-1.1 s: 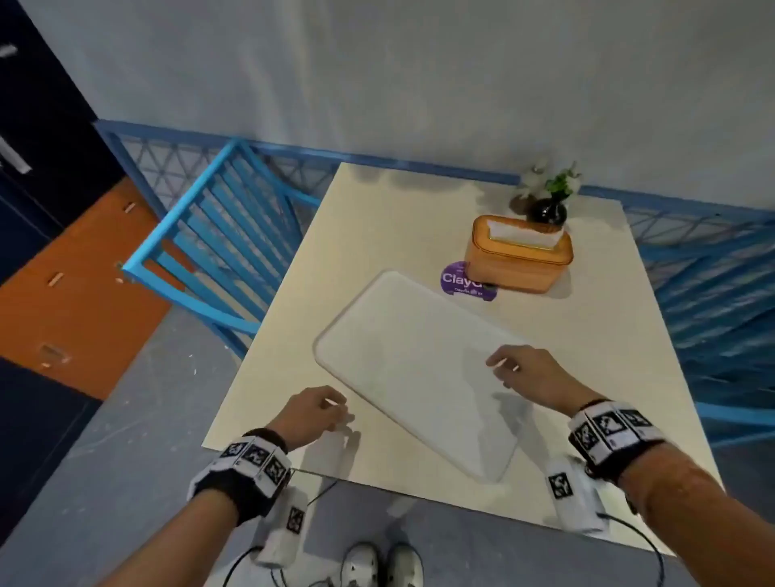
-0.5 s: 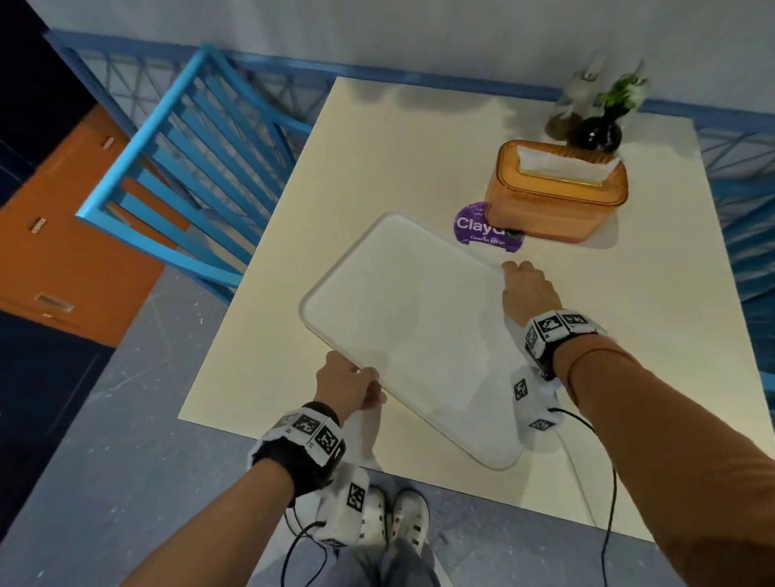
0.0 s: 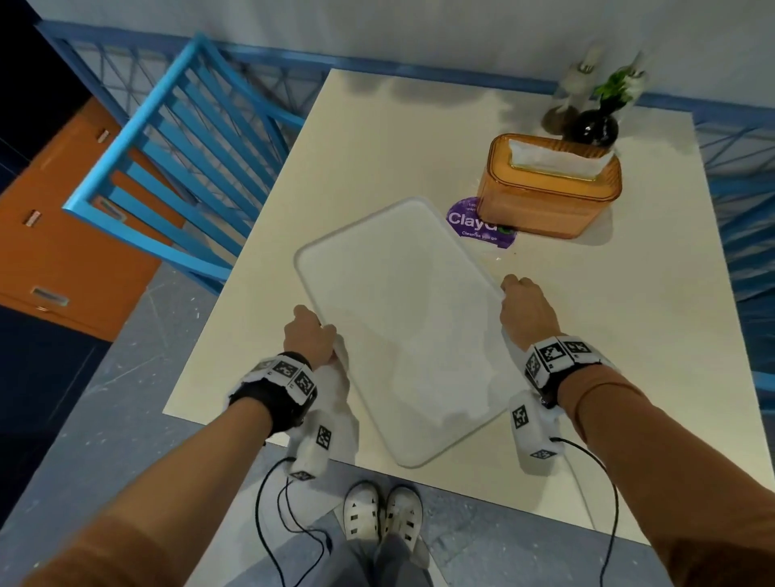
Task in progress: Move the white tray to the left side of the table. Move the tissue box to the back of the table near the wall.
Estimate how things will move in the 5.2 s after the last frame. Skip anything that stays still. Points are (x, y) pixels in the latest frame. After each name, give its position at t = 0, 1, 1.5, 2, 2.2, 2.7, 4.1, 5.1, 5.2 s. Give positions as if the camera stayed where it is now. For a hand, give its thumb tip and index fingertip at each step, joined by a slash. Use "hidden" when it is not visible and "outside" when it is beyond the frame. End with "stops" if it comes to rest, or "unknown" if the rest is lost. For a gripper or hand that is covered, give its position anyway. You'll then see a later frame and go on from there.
white rectangular tray: (412, 327) (370, 295) (334, 250) (335, 232) (336, 234) (337, 231) (345, 216) stops
orange tissue box: (549, 185) (549, 185) (549, 185) (549, 185) (549, 185) (549, 185) (539, 176) (368, 97) (367, 91)
left hand: (328, 326)/(316, 325) (277, 299)/(283, 273) (247, 244)/(264, 223) (249, 227)/(263, 213) (252, 232)/(264, 216) (249, 233)/(262, 231) (504, 163)/(488, 178) (338, 80)/(332, 89) (340, 79)/(324, 66)
right hand: (515, 305)/(508, 295) (444, 314)/(450, 301) (400, 274)/(408, 263) (401, 257)/(411, 250) (402, 259)/(417, 251) (408, 261)/(417, 251) (601, 175)/(588, 178) (404, 89)/(402, 94) (396, 83)/(407, 76)

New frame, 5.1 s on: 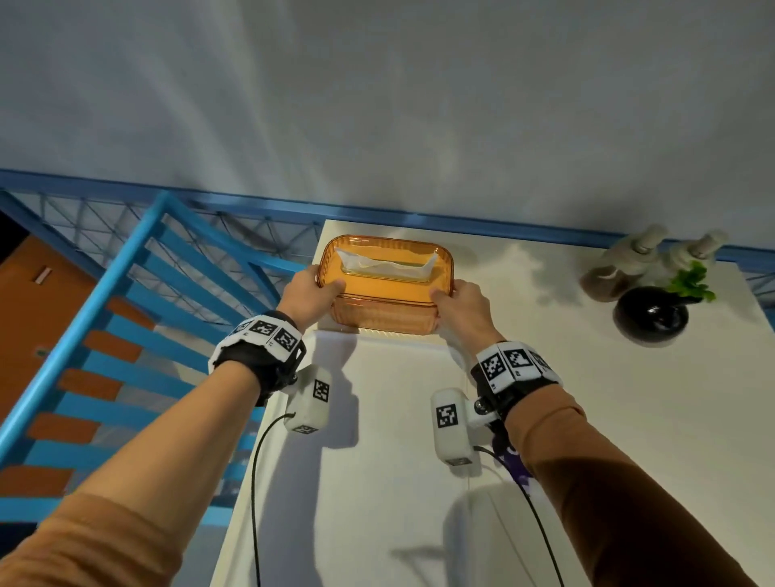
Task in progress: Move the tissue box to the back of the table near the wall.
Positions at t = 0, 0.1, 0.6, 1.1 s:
orange tissue box: (385, 283) (383, 279) (384, 248) (379, 227)
left hand: (350, 280)/(338, 275) (354, 283)/(329, 255) (362, 252)/(335, 220) (359, 230)/(338, 200)
right hand: (436, 288)/(431, 286) (426, 284)/(435, 266) (409, 262)/(437, 230) (399, 239)/(420, 215)

